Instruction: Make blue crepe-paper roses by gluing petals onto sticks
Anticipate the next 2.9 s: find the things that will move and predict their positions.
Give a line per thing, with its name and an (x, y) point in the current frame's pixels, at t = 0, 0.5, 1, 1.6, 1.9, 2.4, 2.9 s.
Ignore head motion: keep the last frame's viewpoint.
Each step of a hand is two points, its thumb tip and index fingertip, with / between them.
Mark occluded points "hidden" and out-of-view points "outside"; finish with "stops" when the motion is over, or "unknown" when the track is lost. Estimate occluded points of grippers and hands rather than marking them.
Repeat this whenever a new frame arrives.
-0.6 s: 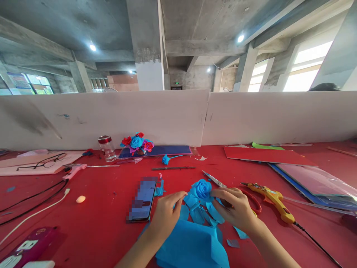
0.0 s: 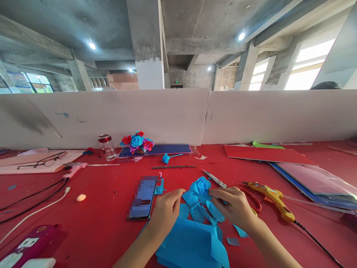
blue crepe-paper rose on a stick: (201, 188) (201, 186) (201, 186) (202, 187) (202, 186) (198, 190) (198, 181)
right hand: (211, 195)/(205, 195) (210, 194)/(205, 195) (206, 196)/(205, 197) (205, 195)/(206, 196) (205, 196)/(208, 195) (207, 199)/(207, 196) (201, 196)/(202, 204)

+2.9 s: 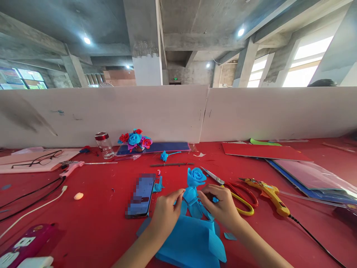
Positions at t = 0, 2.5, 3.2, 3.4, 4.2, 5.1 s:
blue crepe-paper rose on a stick: (196, 178) (182, 175) (192, 173) (195, 176) (192, 175) (197, 178)
yellow hot glue gun: (268, 191) (267, 191) (264, 191) (278, 182) (273, 214) (239, 201)
left hand: (183, 194)/(188, 190) (195, 197)/(196, 204) (188, 193)/(190, 198) (189, 193)/(190, 199) (189, 192)/(188, 195) (194, 198)/(193, 201)
right hand: (199, 193)/(200, 201) (271, 194)/(284, 209) (269, 195)/(279, 206) (269, 187)/(266, 192) (250, 209)/(247, 214) (223, 204)/(226, 209)

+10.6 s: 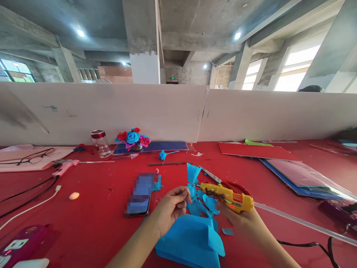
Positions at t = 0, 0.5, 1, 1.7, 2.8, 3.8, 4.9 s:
blue crepe-paper rose on a stick: (193, 173) (196, 179) (200, 183) stops
yellow hot glue gun: (230, 197) (244, 204) (237, 206) (229, 210) stops
left hand: (190, 191)/(189, 192) (183, 190)/(187, 189) (182, 196)/(189, 190) stops
right hand: (218, 199)/(220, 202) (226, 204)/(227, 204) unknown

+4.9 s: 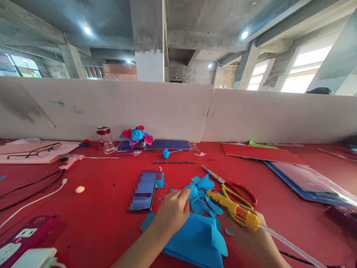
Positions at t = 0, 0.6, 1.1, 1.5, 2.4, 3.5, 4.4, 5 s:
blue crepe-paper rose on a stick: (205, 183) (204, 182) (200, 174) (200, 175) (203, 198) (204, 192) (198, 177) (202, 204)
yellow hot glue gun: (234, 210) (231, 211) (272, 191) (246, 177) (251, 177) (252, 178) (245, 180) (246, 180)
left hand: (186, 196)/(192, 190) (190, 192)/(195, 198) (189, 186)/(193, 189) (193, 187)/(195, 187) (196, 193)/(198, 200) (184, 195)/(191, 192) (188, 188)/(191, 196) (192, 194)/(192, 206)
right hand: (223, 213)/(224, 211) (222, 214)/(224, 218) (251, 190)/(247, 196) (239, 177)/(236, 179) (244, 180)/(242, 181) (242, 180)/(240, 183) (236, 183)/(232, 188) (238, 183)/(233, 187)

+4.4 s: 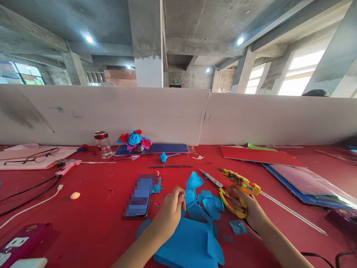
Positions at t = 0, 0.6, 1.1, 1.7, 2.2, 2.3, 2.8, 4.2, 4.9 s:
blue crepe-paper rose on a stick: (194, 181) (197, 209) (208, 213) (191, 178) (192, 179) (192, 179) (192, 178) (191, 178) (188, 176)
yellow hot glue gun: (241, 184) (242, 184) (242, 184) (242, 211) (219, 204) (219, 203) (222, 202) (217, 206) (222, 202)
left hand: (184, 193)/(187, 201) (187, 200)/(187, 212) (191, 204)/(196, 208) (184, 189)/(186, 193) stops
right hand: (233, 188)/(229, 192) (234, 187)/(230, 192) (234, 188)/(231, 192) (225, 210)/(225, 207) (211, 208)/(211, 210) (210, 208)/(211, 210) (214, 208)/(215, 211) (213, 210)/(216, 215) (214, 209)/(217, 211)

